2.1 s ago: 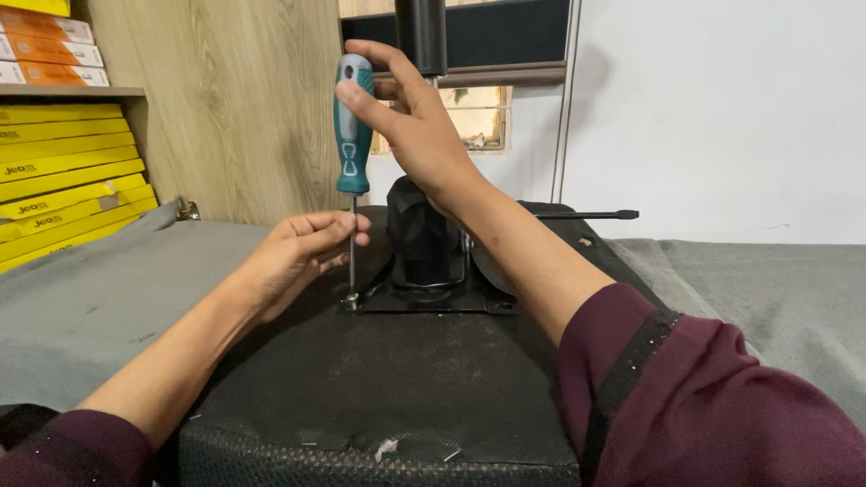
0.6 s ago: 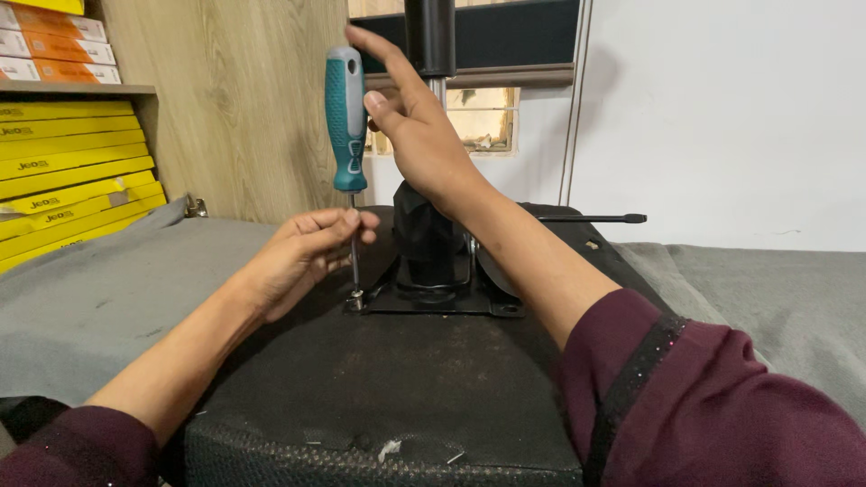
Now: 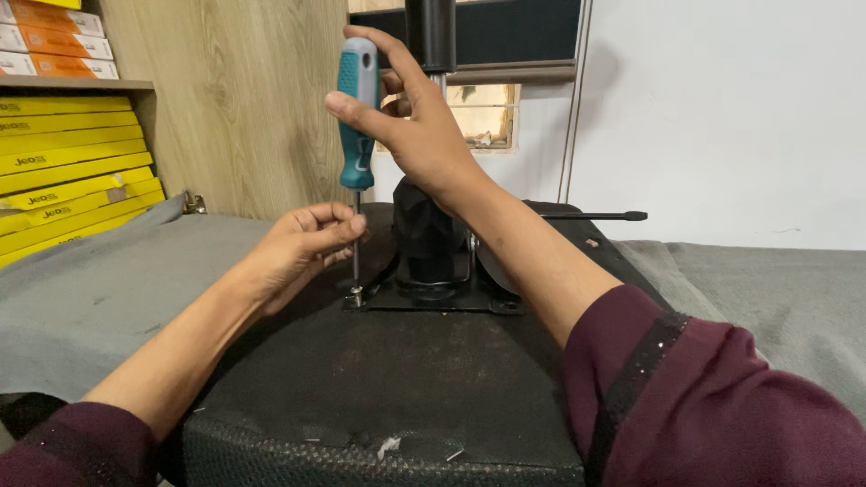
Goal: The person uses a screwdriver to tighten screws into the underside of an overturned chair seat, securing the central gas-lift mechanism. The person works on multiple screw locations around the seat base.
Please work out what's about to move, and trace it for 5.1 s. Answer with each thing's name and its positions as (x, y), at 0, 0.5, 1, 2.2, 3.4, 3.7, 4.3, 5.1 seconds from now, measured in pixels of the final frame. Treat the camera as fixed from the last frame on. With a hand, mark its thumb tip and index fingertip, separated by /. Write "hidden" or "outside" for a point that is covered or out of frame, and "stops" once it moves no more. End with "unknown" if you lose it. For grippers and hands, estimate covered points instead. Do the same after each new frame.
left hand: (357, 218)/(365, 225) (351, 210)/(366, 217) (342, 211)/(359, 218) (360, 209)/(365, 215) (340, 208)/(361, 211) (349, 207)/(360, 211) (341, 208)/(369, 209) (355, 210)/(373, 214)
right hand: (342, 114)/(356, 38) (334, 106)/(347, 25) (333, 115)/(355, 28) (328, 138)/(362, 18) (335, 145)/(362, 20) (332, 144)/(363, 20) (334, 141)/(366, 19) (326, 131)/(366, 28)

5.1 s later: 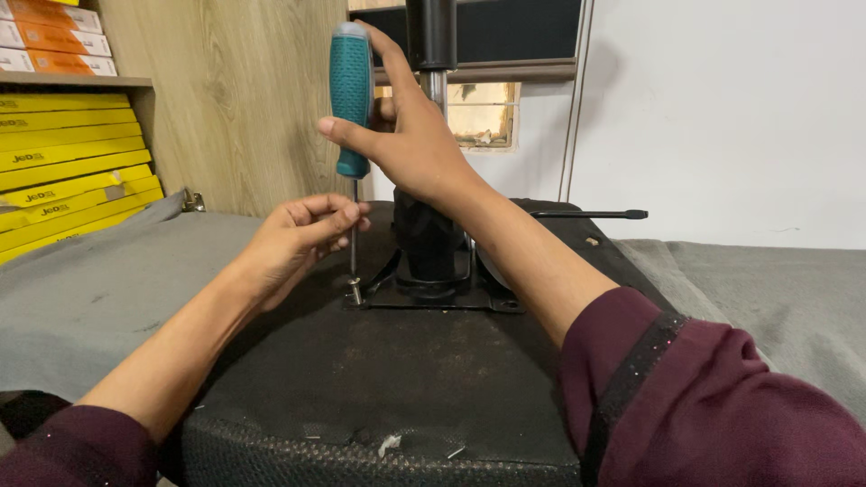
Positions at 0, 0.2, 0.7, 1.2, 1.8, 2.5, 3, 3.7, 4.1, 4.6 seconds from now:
left hand: (352, 209)/(369, 213) (349, 207)/(372, 215) (351, 211)/(362, 217) (360, 292)/(360, 294) (363, 298)/(350, 288) (360, 302)/(356, 293) (360, 301)/(334, 298) (359, 297)/(356, 296) stops
right hand: (322, 129)/(363, 26) (328, 122)/(370, 30) (330, 132)/(360, 45) (342, 131)/(374, 19) (354, 92)/(381, 16) (369, 85)/(379, 20) (359, 82)/(370, 14) (341, 83)/(352, 21) (346, 74)/(357, 24) (350, 73)/(364, 21)

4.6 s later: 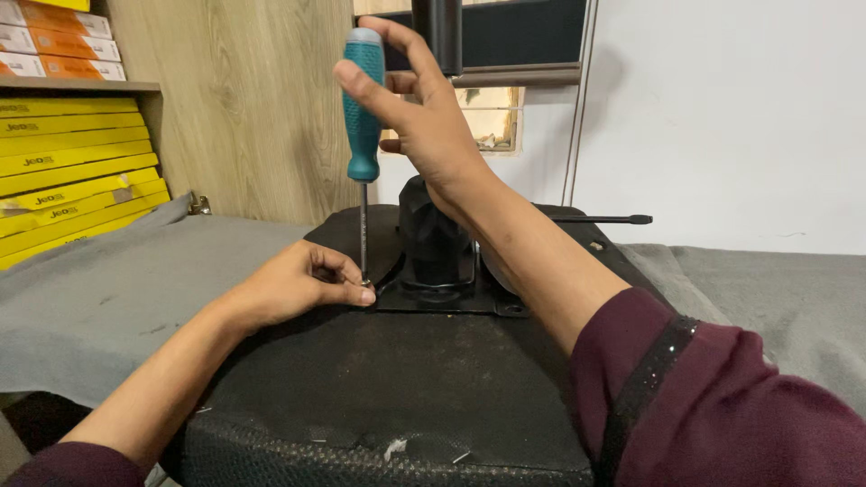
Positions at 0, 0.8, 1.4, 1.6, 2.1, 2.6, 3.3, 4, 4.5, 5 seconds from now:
teal and gray screwdriver: (363, 152) (368, 152) (371, 151) (366, 151) (375, 154) (369, 153) (376, 152) (375, 149) (444, 114) (592, 188)
silver screw: (367, 285) (365, 286) (362, 288) (364, 289) (368, 286) (361, 287) (364, 284) (365, 286) (337, 226) (519, 174)
left hand: (366, 300)/(356, 303) (369, 296)/(368, 303) (362, 301)/(374, 298) (365, 301)/(362, 305) (375, 301)/(354, 305) (362, 297)/(377, 288) (369, 299)/(348, 300) (374, 298)/(363, 300) (347, 232)/(361, 225) (522, 181)/(523, 178)
right hand: (357, 80)/(371, 28) (358, 81)/(376, 30) (369, 74)/(380, 20) (364, 75)/(368, 24) (369, 78)/(381, 34) (361, 89)/(373, 30) (373, 77)/(385, 28) (383, 72)/(386, 24) (461, 29)/(451, 8) (527, 152)/(524, 161)

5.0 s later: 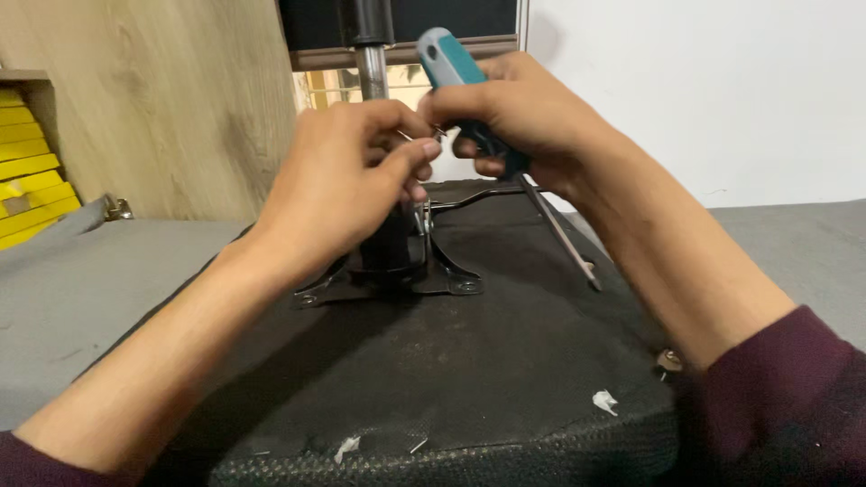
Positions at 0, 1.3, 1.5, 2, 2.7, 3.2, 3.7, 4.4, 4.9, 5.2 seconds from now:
teal and gray screwdriver: (498, 149) (727, 274) (728, 231) (791, 134) (760, 167) (773, 162) (770, 149) (755, 159) (773, 152) (770, 153)
silver screw: (422, 138) (674, 292) (674, 292) (674, 292) hidden hidden hidden hidden hidden hidden
left hand: (427, 146)/(430, 143) (682, 403)/(698, 344) (735, 447)/(735, 430) (648, 334)/(666, 321) (683, 329)/(701, 313) (714, 343)/(711, 329) (704, 354)/(705, 324) (723, 310)/(720, 321) (734, 338)/(740, 328) (719, 361)/(720, 333)
right hand: (430, 115)/(430, 125) (663, 251)/(673, 237) (679, 193)/(688, 166) outside/(813, 28) (834, 59)/(767, 30) (848, 44)/(784, 4) (839, 37)/outside outside outside outside

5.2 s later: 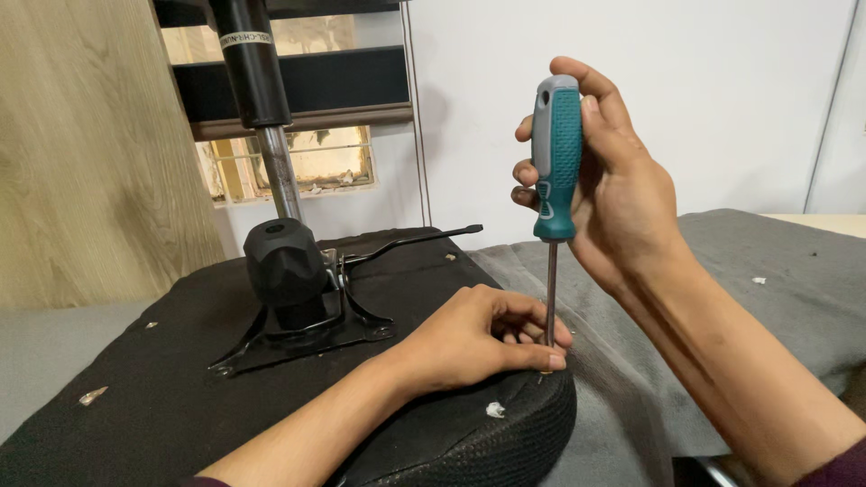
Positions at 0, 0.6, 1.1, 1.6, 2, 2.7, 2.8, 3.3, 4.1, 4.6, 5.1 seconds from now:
teal and gray screwdriver: (555, 210) (556, 207) (549, 211) (540, 210) (542, 207) (539, 213) (540, 210) (530, 213) (521, 210) (546, 204) (538, 208)
left hand: (558, 367)/(563, 344) (558, 360)/(571, 344) (560, 365)/(564, 350) (555, 365)/(566, 348) (553, 360)/(558, 350) (544, 295)/(547, 299) (547, 294)/(545, 300) (549, 292)/(556, 292) (556, 294)/(547, 295) (547, 287)/(561, 270) (545, 290)/(547, 286)
right hand: (592, 85)/(550, 64) (595, 78)/(556, 72) (577, 80)/(529, 63) (546, 73)/(513, 78) (565, 80)/(526, 75) (570, 73)/(514, 72) (550, 91)/(513, 84) (567, 85)/(485, 105) (530, 82)/(489, 82) (541, 72)/(522, 75) (558, 72)/(525, 75)

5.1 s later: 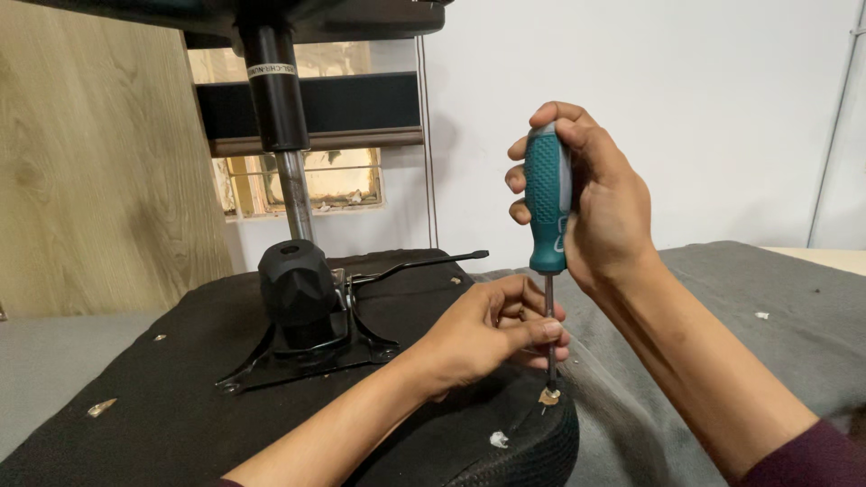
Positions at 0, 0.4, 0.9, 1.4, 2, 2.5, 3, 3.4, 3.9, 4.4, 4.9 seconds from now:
left hand: (554, 322)/(556, 318) (563, 326)/(554, 324) (561, 323)/(579, 318) (564, 327)/(570, 327) (565, 329)/(557, 336) (561, 316)/(569, 322) (572, 327)/(561, 334) (568, 331)/(545, 333) (562, 311)/(570, 319) (564, 319)/(561, 324) (552, 312)/(554, 319)
right hand: (569, 120)/(539, 121) (573, 104)/(555, 121) (572, 111)/(532, 130) (538, 120)/(538, 125) (571, 117)/(521, 128) (534, 131)/(522, 129) (538, 125)/(514, 125) (547, 124)/(507, 127) (567, 113)/(521, 121) (556, 120)/(512, 127) (548, 116)/(505, 120)

